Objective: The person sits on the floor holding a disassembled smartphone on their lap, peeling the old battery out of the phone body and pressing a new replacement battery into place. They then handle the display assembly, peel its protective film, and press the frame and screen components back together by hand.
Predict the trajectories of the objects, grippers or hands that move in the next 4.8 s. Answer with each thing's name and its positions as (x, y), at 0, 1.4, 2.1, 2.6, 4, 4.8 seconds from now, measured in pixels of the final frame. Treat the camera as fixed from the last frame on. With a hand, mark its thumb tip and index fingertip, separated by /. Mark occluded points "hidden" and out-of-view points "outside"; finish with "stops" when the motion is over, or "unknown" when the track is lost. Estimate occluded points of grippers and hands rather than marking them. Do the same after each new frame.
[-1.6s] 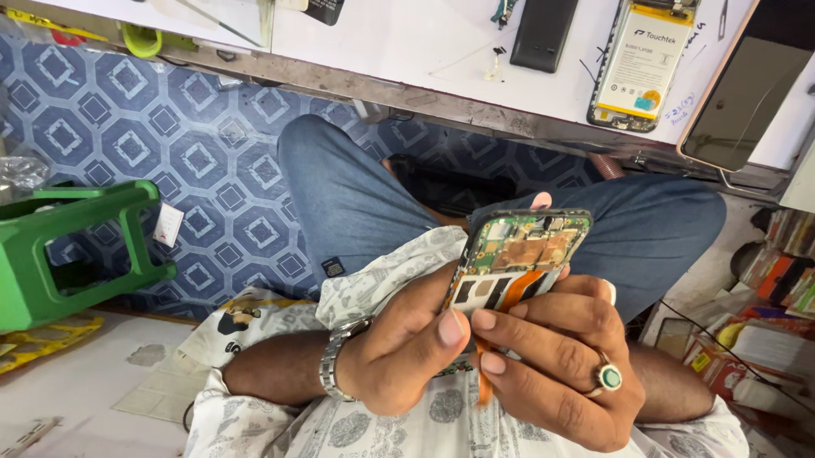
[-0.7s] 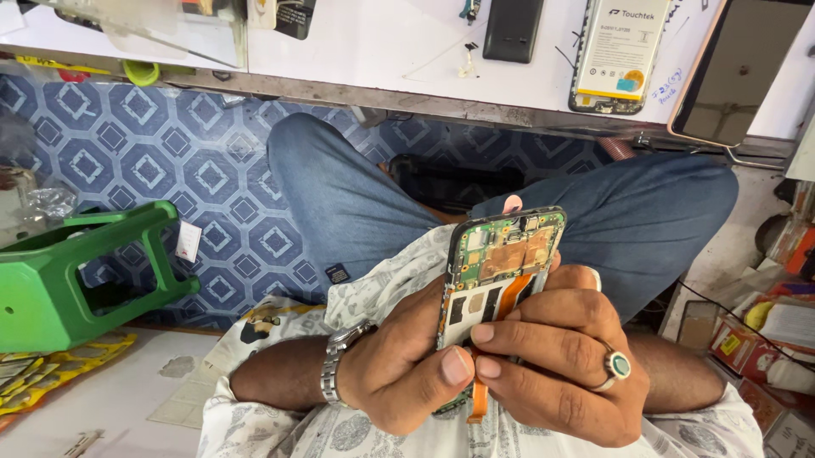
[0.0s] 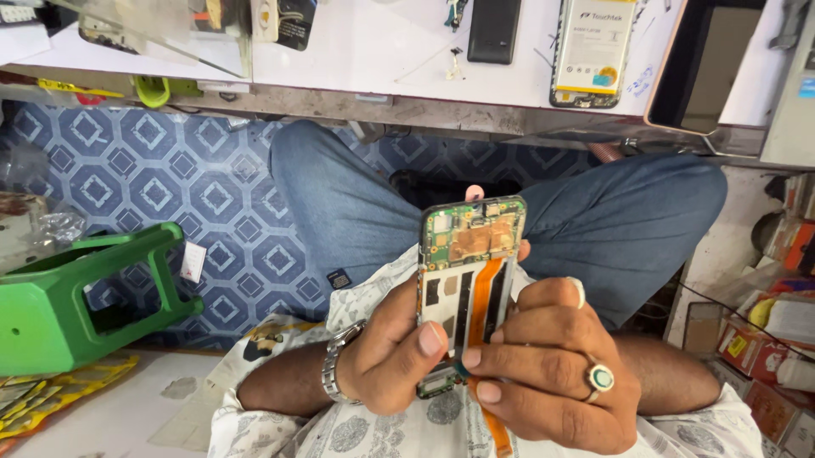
opened smartphone body: (466, 295) (443, 256) (462, 292) (485, 305) (487, 281) (481, 273)
green phone motherboard: (474, 234) (448, 182) (471, 229) (500, 252) (489, 248) (481, 242)
left hand: (433, 327)/(481, 248) (399, 260)/(478, 184) (403, 340)/(485, 215) (477, 388)/(462, 219) (418, 284)/(402, 195) (418, 271)/(407, 191)
right hand: (467, 378)/(483, 379) (534, 258)/(541, 242) (530, 285)/(541, 148) (534, 292)/(529, 195) (483, 313)/(481, 275) (472, 304)/(474, 280)

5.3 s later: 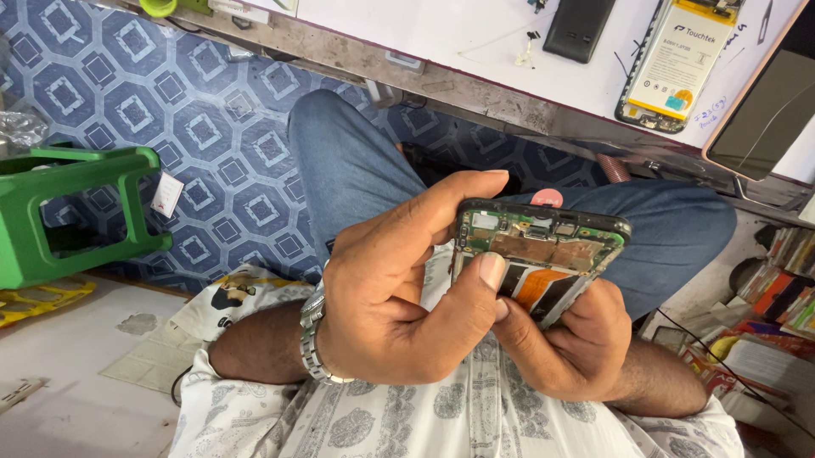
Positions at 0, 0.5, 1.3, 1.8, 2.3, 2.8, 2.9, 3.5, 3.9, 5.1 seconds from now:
opened smartphone body: (531, 274) (527, 269) (491, 242) (461, 233) (456, 219) (451, 210) (447, 209) (453, 197) (463, 204) (456, 258)
white and yellow Touchtek battery: (683, 60) (683, 60) (683, 60) (683, 60) (683, 60) (714, 56) (747, 60) (479, 238) (461, 231) (445, 272)
green phone motherboard: (539, 242) (537, 236) (495, 188) (460, 178) (457, 168) (453, 162) (452, 161) (457, 161) (465, 170) (464, 217)
left hand: (487, 260)/(495, 168) (484, 260)/(488, 165) (475, 223)/(465, 141) (456, 243)/(462, 193) (449, 259)/(443, 155) (441, 230)/(438, 145) (438, 229)/(441, 149) (428, 219)/(443, 163) (432, 221)/(443, 166) (442, 242)/(439, 166)
right hand: (498, 308)/(513, 275) (499, 303)/(504, 274) (504, 281)/(491, 243) (570, 191)/(590, 176) (660, 71)/(735, 72) (722, 57)/(737, 58) (758, 64)/(769, 60) (505, 253)/(502, 233) (489, 249)/(494, 223) (486, 271)/(485, 250)

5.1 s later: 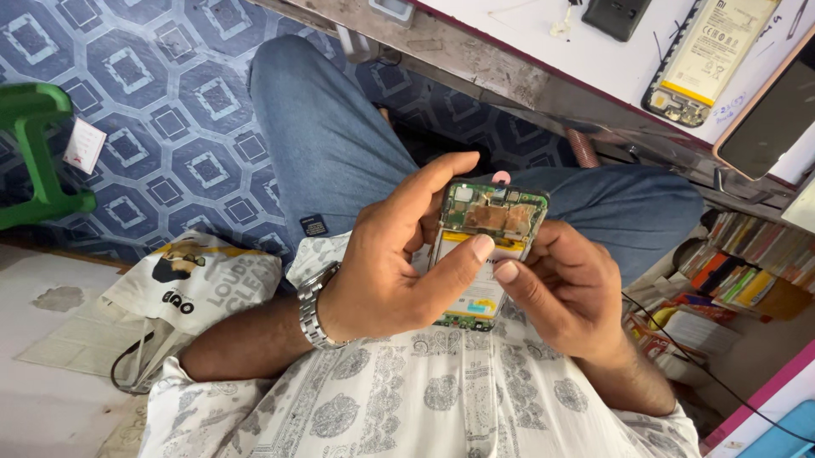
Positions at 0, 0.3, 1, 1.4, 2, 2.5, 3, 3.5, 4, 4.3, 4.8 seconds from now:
opened smartphone body: (484, 258) (477, 259) (468, 253) (464, 251) (465, 248) (477, 262) (474, 262) (472, 263) (474, 257) (474, 255) (488, 250)
white and yellow Touchtek battery: (474, 276) (466, 280) (448, 265) (442, 261) (441, 259) (470, 280) (468, 281) (467, 283) (468, 279) (468, 279) (475, 295)
green phone motherboard: (493, 214) (487, 219) (480, 221) (476, 219) (476, 217) (492, 217) (489, 218) (494, 218) (497, 211) (492, 209) (504, 225)
left hand: (479, 248)/(475, 159) (476, 245)/(476, 161) (472, 248)/(465, 171) (471, 246)/(461, 163) (466, 244)/(460, 167) (459, 237)/(464, 171) (465, 237)/(477, 201) (473, 235)/(474, 197) (458, 235)/(484, 184) (465, 241)/(474, 192) (487, 254)/(488, 224)
right hand: (508, 269)/(506, 245) (497, 275)/(506, 250) (486, 276)/(495, 246) (480, 269)/(492, 236) (480, 269)/(489, 239) (499, 270)/(492, 240) (497, 271)/(491, 243) (489, 270)/(485, 242) (494, 266)/(487, 233) (489, 265)/(483, 235) (493, 268)/(488, 241)

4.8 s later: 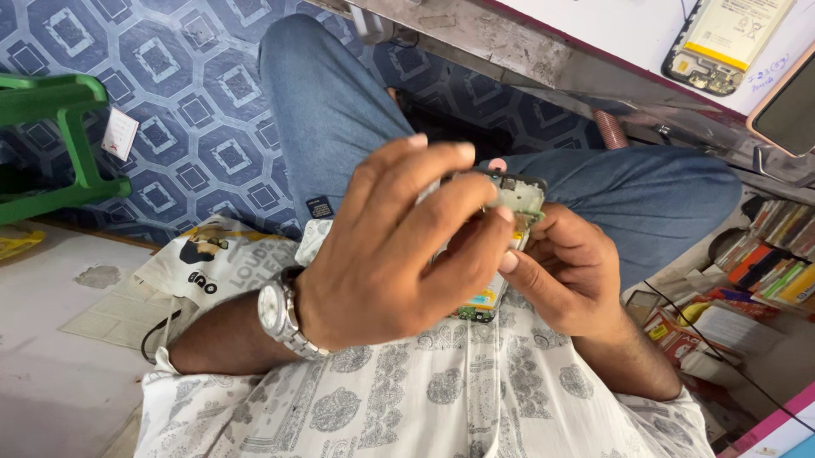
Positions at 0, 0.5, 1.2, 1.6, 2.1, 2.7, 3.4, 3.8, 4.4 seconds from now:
opened smartphone body: (504, 242) (515, 256) (521, 265) (522, 256) (493, 276) (496, 271) (501, 268) (512, 265) (511, 266)
green phone motherboard: (516, 219) (511, 300) (516, 312) (522, 302) (519, 247) (523, 233) (515, 217) (531, 227) (528, 235)
left hand: (498, 249)/(498, 218) (472, 312)/(483, 337) (479, 328)/(490, 358) (470, 323)/(493, 340) (472, 256)/(481, 228) (465, 257)/(482, 225) (471, 244)/(488, 207) (475, 248)/(497, 189) (477, 242)/(498, 185)
right hand: (509, 260)/(504, 233) (538, 291)/(535, 257) (537, 302)/(543, 253) (532, 296)/(530, 256) (527, 280)/(513, 241) (529, 277)/(519, 244) (538, 272)/(529, 244) (539, 278)/(536, 249) (527, 279)/(531, 248)

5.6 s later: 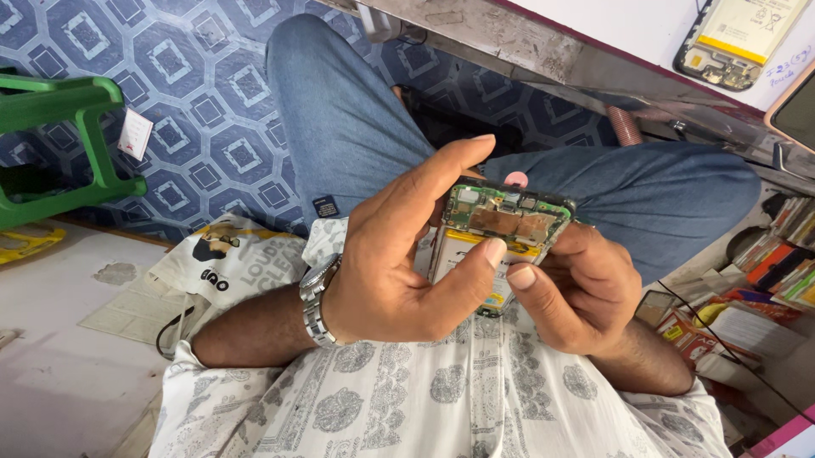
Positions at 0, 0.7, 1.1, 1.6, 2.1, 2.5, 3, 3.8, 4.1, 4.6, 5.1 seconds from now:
opened smartphone body: (490, 252) (481, 243) (475, 249) (481, 251) (482, 251) (482, 251) (479, 248) (457, 219) (494, 206) (487, 190) (511, 210)
white and yellow Touchtek battery: (465, 263) (453, 256) (449, 260) (460, 264) (453, 272) (453, 272) (452, 269) (462, 240) (502, 228) (506, 210) (529, 217)
green phone motherboard: (506, 220) (497, 219) (488, 223) (492, 216) (497, 233) (500, 233) (497, 229) (457, 175) (484, 147) (450, 137) (454, 193)
left hand: (487, 244)/(479, 137) (485, 235)/(478, 139) (481, 244)/(466, 160) (486, 238)/(465, 157) (488, 250)/(474, 172) (495, 250)/(478, 169) (490, 249)/(472, 173) (460, 204)/(431, 124) (444, 211)/(453, 126) (445, 186)/(477, 149) (481, 284)/(484, 207)
right hand: (524, 274)/(528, 236) (510, 264)/(516, 229) (502, 266)/(510, 229) (510, 263)/(513, 232) (514, 266)/(505, 238) (520, 261)/(508, 242) (515, 263)/(508, 237) (483, 248)/(476, 229) (534, 227)/(513, 204) (587, 229)/(566, 162) (526, 228)/(557, 192)

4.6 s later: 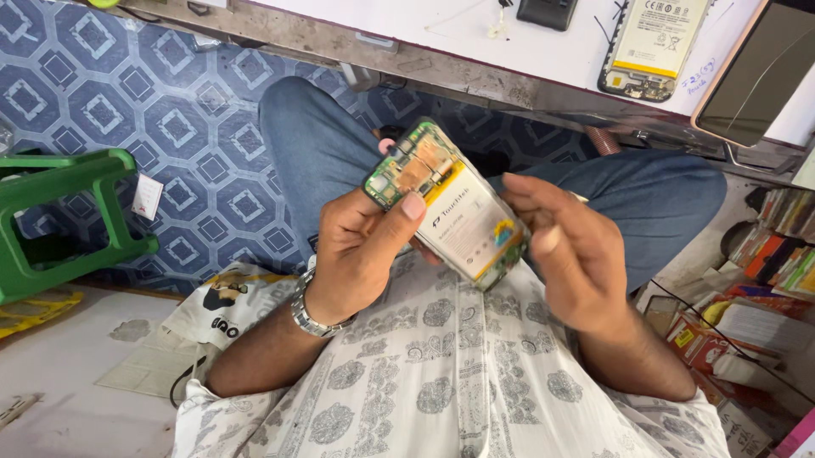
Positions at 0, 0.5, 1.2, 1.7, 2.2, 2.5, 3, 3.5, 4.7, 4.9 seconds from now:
opened smartphone body: (448, 206) (468, 220) (492, 383) (499, 401) (495, 378) (489, 335) (488, 308) (487, 325) (491, 322) (490, 318)
white and yellow Touchtek battery: (466, 221) (484, 225) (519, 371) (520, 395) (514, 371) (506, 326) (505, 299) (503, 316) stops
green phone motherboard: (411, 165) (418, 211) (437, 417) (425, 434) (427, 408) (424, 355) (433, 329) (439, 370) (453, 371) (450, 367)
left hand: (411, 206)/(436, 173) (446, 284)/(442, 219) (439, 372)/(435, 346) (428, 400)/(422, 377) (416, 391)/(421, 352) (436, 347)/(430, 311) (450, 318)/(440, 293) (438, 362)/(443, 342) (444, 356)/(438, 352) (451, 360)/(449, 342)
right hand: (535, 230)/(513, 176) (490, 237)/(504, 200) (534, 397)/(507, 310) (550, 432)/(508, 344) (552, 406)/(511, 318) (543, 360)/(498, 286) (537, 328)/(493, 268) (530, 348)/(499, 274) (514, 341)/(505, 273) (512, 334)/(501, 271)

